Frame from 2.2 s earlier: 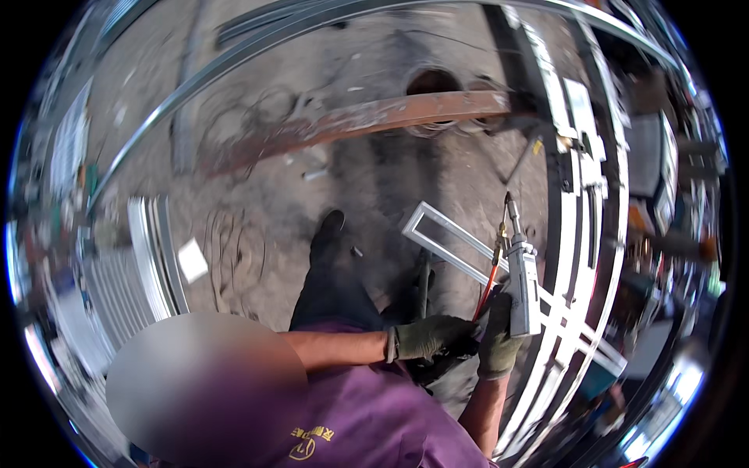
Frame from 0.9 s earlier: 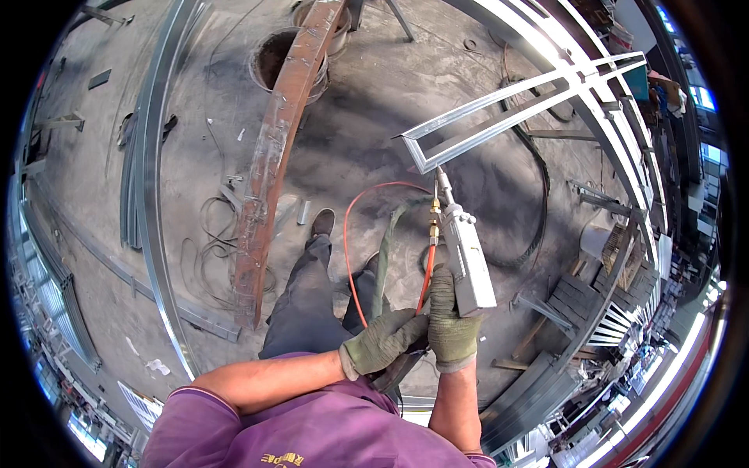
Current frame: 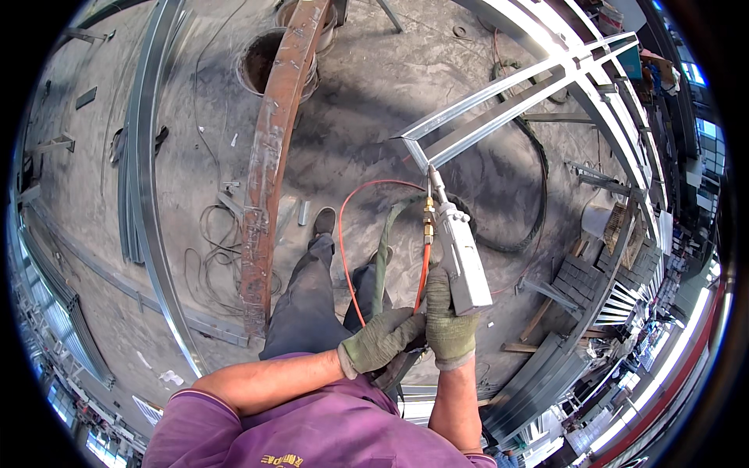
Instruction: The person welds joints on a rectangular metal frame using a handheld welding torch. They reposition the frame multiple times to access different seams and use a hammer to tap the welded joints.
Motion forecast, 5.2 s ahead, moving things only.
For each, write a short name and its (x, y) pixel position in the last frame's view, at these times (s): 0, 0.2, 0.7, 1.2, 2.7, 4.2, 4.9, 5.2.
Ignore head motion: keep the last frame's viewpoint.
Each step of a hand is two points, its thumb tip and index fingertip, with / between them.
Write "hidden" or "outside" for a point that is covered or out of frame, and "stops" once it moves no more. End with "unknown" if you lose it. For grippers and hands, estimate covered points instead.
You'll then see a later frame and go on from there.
silver handheld welding torch: (462, 253) (461, 253) (461, 253) (461, 255) (438, 268) (444, 267) (445, 267) (437, 277)
left hand: (419, 320)/(429, 327) (421, 319)/(428, 328) (421, 321)/(430, 330) (421, 322)/(428, 332) (412, 331)/(421, 340) (419, 298)/(416, 286) (421, 297)/(419, 291) (394, 280)/(385, 275)

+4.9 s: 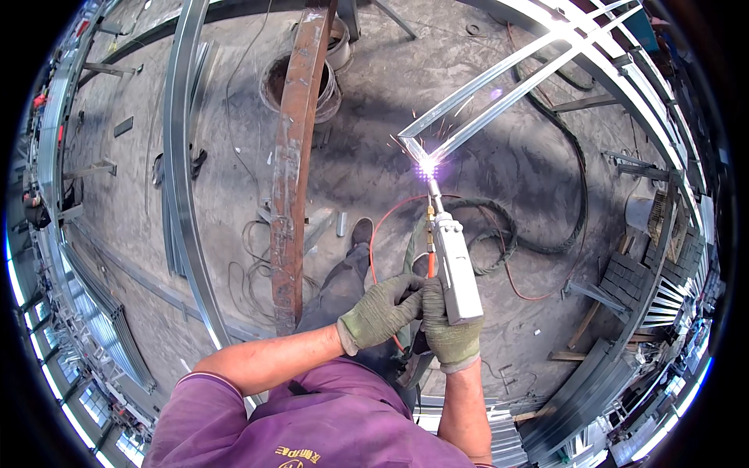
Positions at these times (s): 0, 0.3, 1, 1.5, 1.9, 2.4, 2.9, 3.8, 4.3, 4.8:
silver handheld welding torch: (455, 263) (451, 275) (473, 284) (486, 288) (492, 286) (510, 294) (512, 294) (513, 269) (515, 249) (512, 247)
rectangular metal frame: (525, 69) (525, 69) (566, 46) (531, 71) (533, 78) (535, 81) (524, 86) (538, 89) stops
left hand: (429, 295)/(431, 290) (402, 277)/(396, 274) (475, 128)/(461, 83) (480, 121)/(463, 94) (485, 132)/(470, 114) (487, 141)/(473, 124) (472, 143)/(461, 142) (514, 332)/(520, 304) (520, 317)/(521, 274) (520, 313)/(523, 273)
right hand: (423, 290)/(427, 287) (427, 294)/(433, 288) (449, 308)/(454, 301) (462, 309)/(464, 305) (467, 309)/(470, 301) (481, 316)/(486, 305) (486, 316)/(487, 308) (499, 309)/(506, 293) (512, 297)/(511, 281) (509, 296)/(508, 281)

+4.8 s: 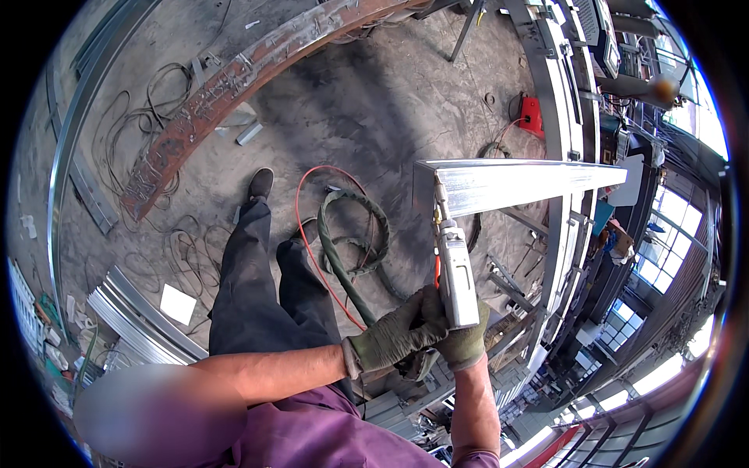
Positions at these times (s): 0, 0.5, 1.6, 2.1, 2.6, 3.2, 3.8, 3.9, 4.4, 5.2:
silver handheld welding torch: (456, 267) (457, 266) (460, 267) (459, 270) (459, 273) (460, 277) (459, 282) (459, 283) (458, 286) (455, 292)
left hand: (444, 329)/(441, 295) (444, 327)/(439, 292) (448, 327)/(444, 286) (449, 331)/(446, 294) (448, 333)/(446, 304) (448, 339)/(444, 300) (446, 341)/(448, 303) (446, 342)/(447, 303) (446, 343)/(447, 308) (443, 348)/(446, 315)
right hand: (424, 308)/(431, 294) (424, 301)/(433, 291) (429, 293)/(439, 290) (428, 300)/(439, 293) (427, 301)/(437, 296) (429, 305)/(437, 300) (427, 313)/(434, 306) (426, 314)/(433, 308) (426, 316)/(435, 309) (425, 320)/(435, 314)

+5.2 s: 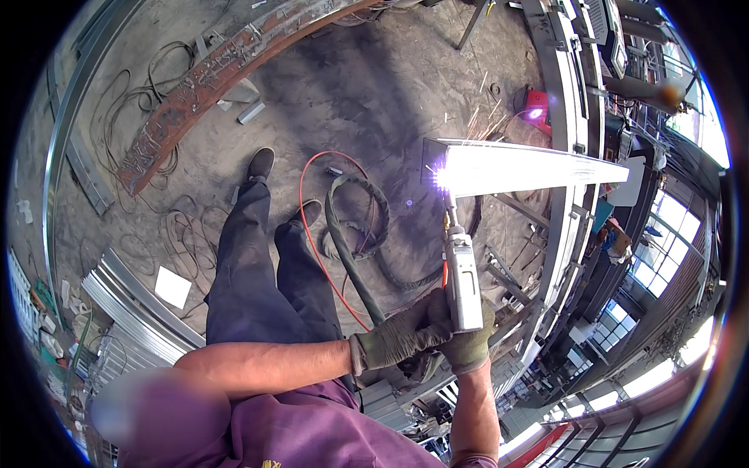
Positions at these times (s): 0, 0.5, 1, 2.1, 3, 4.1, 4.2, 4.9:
silver handheld welding torch: (462, 274) (460, 278) (459, 281) (455, 288) (453, 281) (454, 247) (454, 247) (456, 273)
left hand: (450, 332)/(451, 299) (449, 334)/(450, 301) (447, 338)/(446, 307) (441, 343)/(443, 312) (438, 341)/(429, 299) (442, 308)/(433, 274) (442, 308)/(433, 273) (436, 321)/(431, 300)
right hand: (430, 303)/(440, 297) (430, 303)/(441, 298) (432, 307)/(440, 301) (432, 310)/(437, 310) (419, 307)/(430, 294) (421, 276)/(428, 267) (421, 276)/(429, 266) (419, 289)/(426, 285)

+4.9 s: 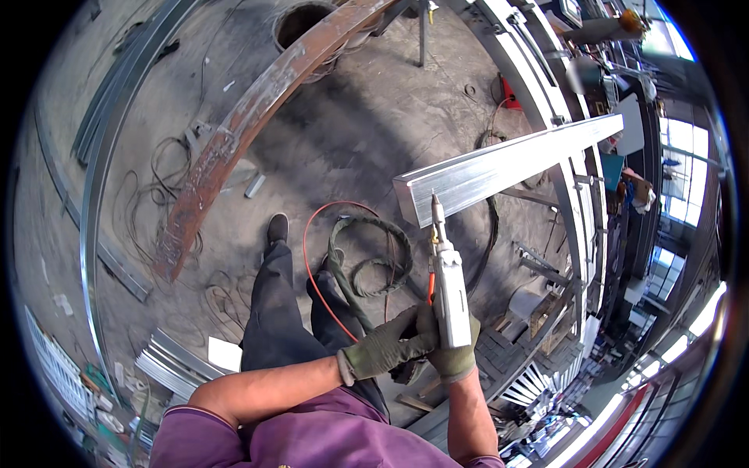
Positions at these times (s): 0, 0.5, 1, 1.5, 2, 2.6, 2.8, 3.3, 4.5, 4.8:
silver handheld welding torch: (449, 290) (454, 332) (457, 342) (462, 339) (467, 333) (471, 286) (442, 269) (370, 246) (352, 229) (351, 227)
rectangular metal frame: (517, 159) (532, 154) (543, 162) (524, 156) (522, 163) (505, 158) stops
left hand: (436, 337)/(436, 319) (451, 177)/(433, 149) (453, 200)/(446, 150) (454, 171)/(436, 158) (436, 173)/(446, 131) (422, 296)/(421, 287) (396, 313)/(408, 304) (362, 314)/(359, 280) (334, 271)/(353, 263) (340, 277)/(354, 266)
right hand: (420, 312)/(426, 307) (424, 338)/(431, 340) (428, 344)/(432, 346) (435, 345)/(436, 345) (438, 341)/(440, 338) (434, 301)/(437, 300) (399, 289)/(408, 284) (329, 285)/(352, 256) (325, 260)/(344, 244) (327, 259)/(346, 245)

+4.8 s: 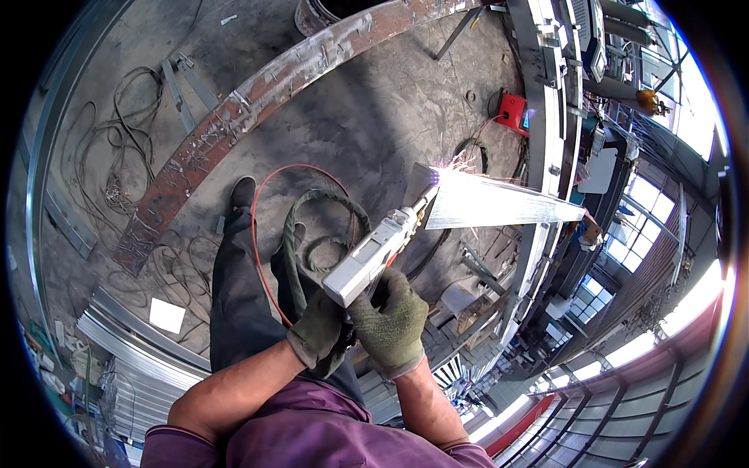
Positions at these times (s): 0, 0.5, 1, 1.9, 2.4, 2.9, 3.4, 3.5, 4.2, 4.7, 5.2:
silver handheld welding torch: (374, 252) (376, 253) (375, 256) (373, 259) (381, 271) (371, 272) (377, 266) (379, 266) (377, 266) (376, 263) (377, 272)
left hand: (354, 299)/(362, 284) (349, 300)/(358, 287) (348, 302)/(357, 287) (340, 302)/(351, 297) (353, 322)/(347, 290) (346, 310)/(354, 306) (356, 310)/(362, 298) (358, 316)/(361, 296) (358, 321)/(363, 296) (356, 310)/(367, 294) (356, 322)/(356, 297)
right hand: (355, 289)/(374, 274) (355, 290)/(373, 276) (356, 291)/(372, 278) (353, 296)/(368, 282) (355, 303)/(367, 283) (346, 308)/(366, 284) (351, 304)/(371, 281) stops

